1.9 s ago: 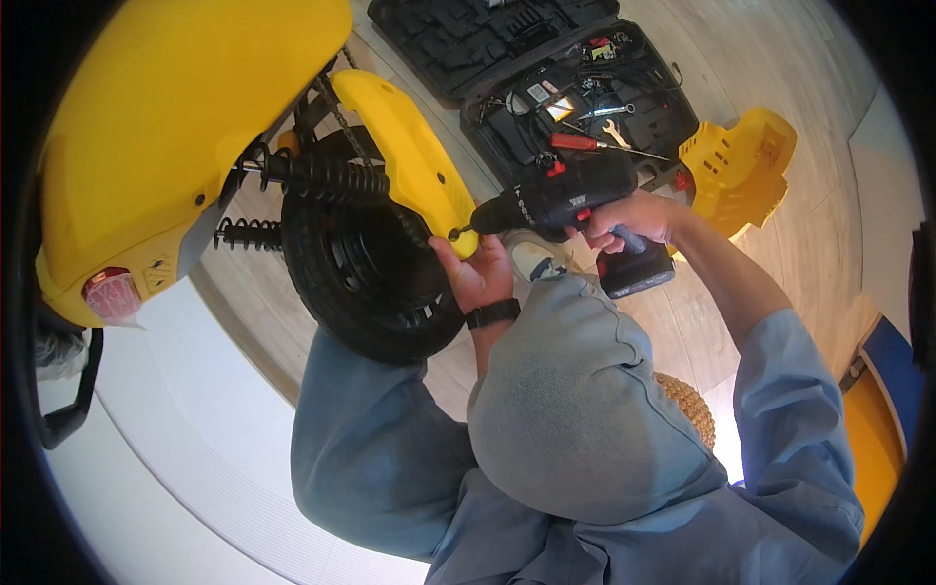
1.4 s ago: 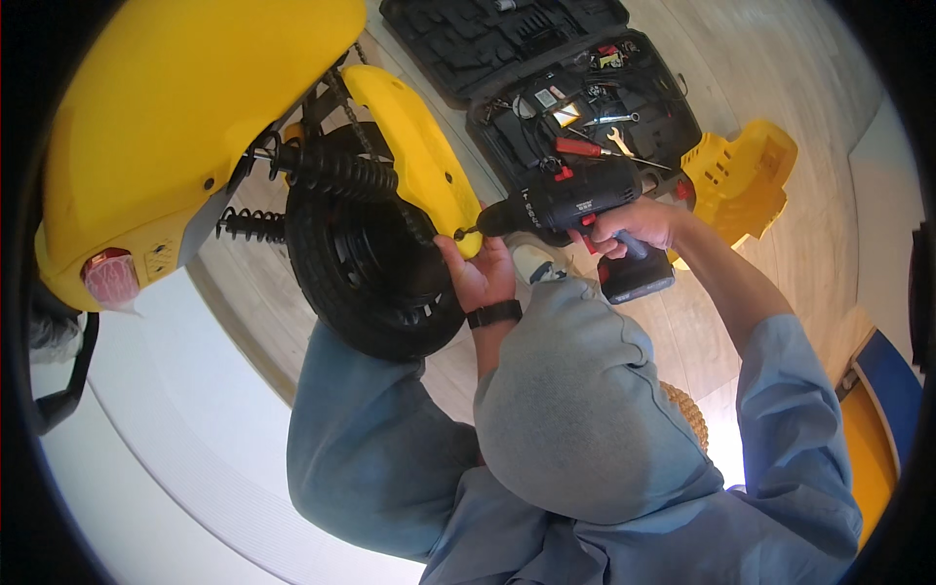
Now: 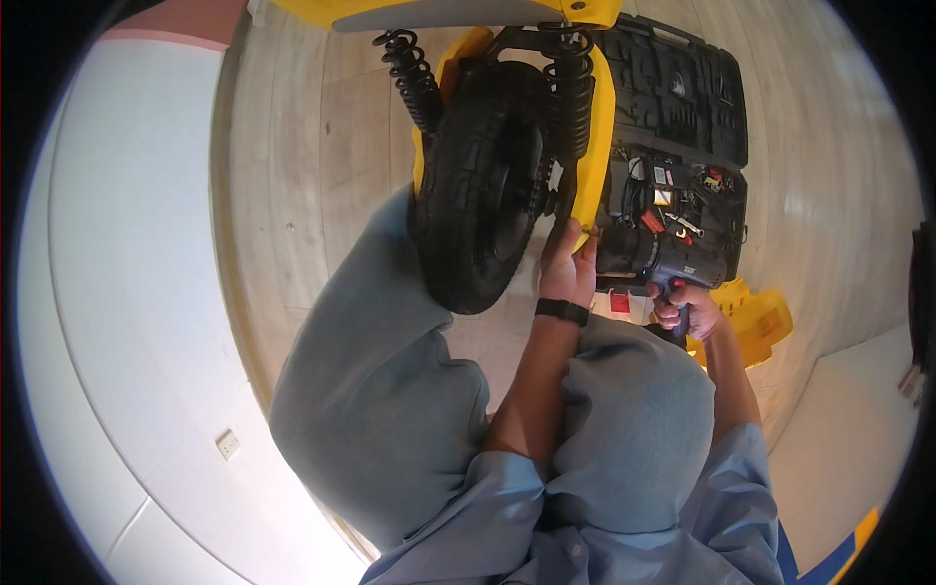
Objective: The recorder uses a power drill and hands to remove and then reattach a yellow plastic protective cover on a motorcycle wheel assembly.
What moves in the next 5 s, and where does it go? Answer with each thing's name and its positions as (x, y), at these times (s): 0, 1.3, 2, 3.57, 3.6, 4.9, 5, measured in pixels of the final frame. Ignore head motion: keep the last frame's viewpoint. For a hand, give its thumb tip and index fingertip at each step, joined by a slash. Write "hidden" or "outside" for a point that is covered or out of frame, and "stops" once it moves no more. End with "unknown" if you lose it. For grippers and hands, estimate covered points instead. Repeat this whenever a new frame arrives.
black cordless power drill: (665, 260) (670, 266) (662, 236) (665, 238) (666, 238) (680, 216) (689, 220)
left hand: (562, 221)/(570, 210) (532, 213)/(547, 200) (538, 215)/(543, 197) (536, 217)/(544, 201) (536, 216)/(544, 201) (580, 226)/(564, 209) (588, 232)/(565, 211)
right hand: (675, 301)/(655, 294) (671, 302)/(649, 292) (651, 269)/(638, 268) (661, 269)/(637, 263) (662, 269)/(638, 263) (693, 259)/(674, 255) (695, 262)/(676, 259)

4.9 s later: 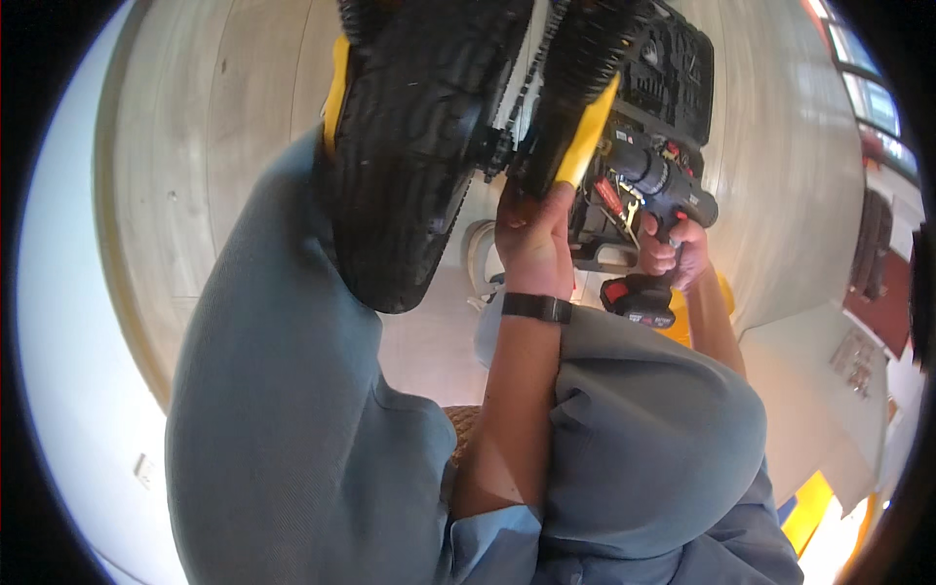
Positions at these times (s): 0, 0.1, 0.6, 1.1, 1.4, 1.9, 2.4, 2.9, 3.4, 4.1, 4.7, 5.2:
black cordless power drill: (668, 186) (677, 190) (676, 197) (679, 187) (676, 191) (678, 187) (721, 253) (682, 371) hidden hidden hidden (633, 402)
left hand: (560, 187)/(534, 166) (569, 196)/(533, 169) (588, 205)/(541, 166) (565, 204)/(481, 177) (573, 209)/(482, 176) (574, 205)/(482, 180) (544, 221)/(513, 185) (414, 308)/(390, 293) (441, 295)/(437, 249) (413, 299)/(417, 259) (282, 256)/(285, 249) outside
right hand: (683, 233)/(658, 228) (683, 237)/(658, 232) (693, 239)/(667, 237) (687, 237)/(658, 233) (684, 240)/(657, 235) (689, 237)/(660, 232) (715, 299)/(680, 271) (605, 355)/(615, 342) (450, 281)/(429, 238) (580, 284)/(599, 262) (635, 384)/(663, 371) (623, 424)/(645, 408)

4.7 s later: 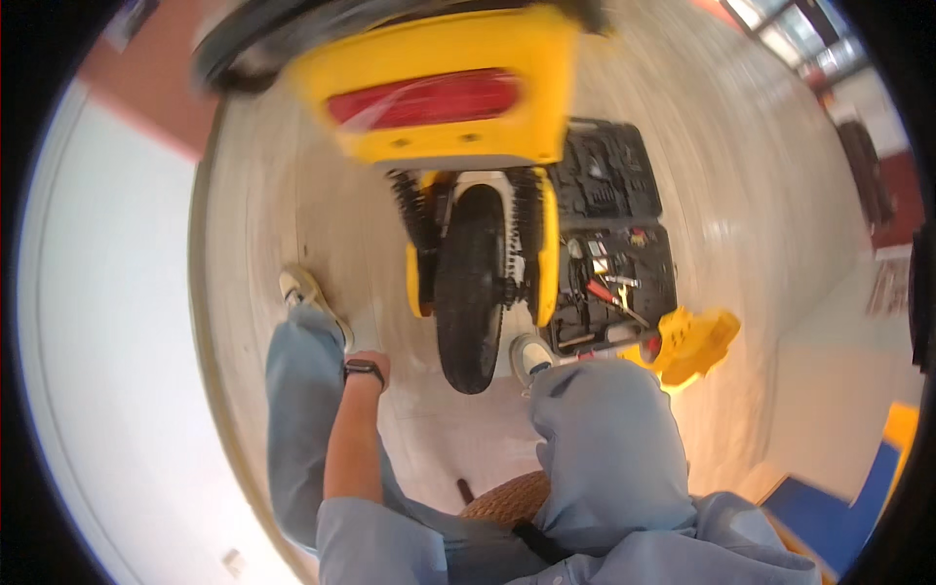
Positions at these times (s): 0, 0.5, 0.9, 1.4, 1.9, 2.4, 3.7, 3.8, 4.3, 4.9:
black cordless power drill: hidden (661, 431) (706, 422) (807, 361) (732, 341) (699, 369) (704, 378) (700, 380) (753, 335) (845, 276)
left hand: (380, 374)/(380, 370) (378, 540)/(347, 544) outside (591, 508)/(590, 504) (527, 289)/(519, 285) (466, 241)/(457, 235) (461, 219)/(456, 219) (464, 221)/(460, 218) (585, 191)/(576, 193) (715, 162)/(709, 152)
right hand: (659, 417)/(679, 399) (658, 450)/(674, 433) (697, 438)/(711, 427) (785, 371)/(789, 364) (719, 353)/(718, 353) (688, 385)/(689, 368) (691, 400)/(687, 385) (690, 401)/(686, 385) (738, 354)/(738, 340) (836, 310)/(823, 282)

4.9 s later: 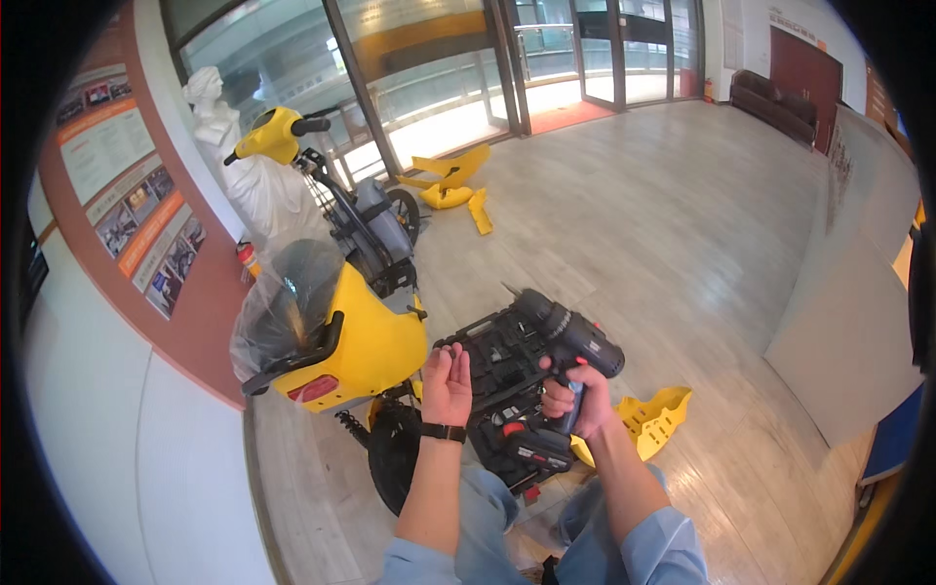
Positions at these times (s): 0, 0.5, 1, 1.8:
black cordless power drill: (576, 339) (548, 350) (537, 358) (541, 362)
small dark screw: (449, 351) (429, 343) (434, 337) (442, 335)
left hand: (441, 352)/(438, 348) (415, 346)/(418, 340) (423, 340)/(419, 334) (425, 339)/(428, 329)
right hand: (577, 369)/(548, 363) (552, 389)/(525, 381) (543, 396)/(517, 390) (542, 399)/(518, 391)

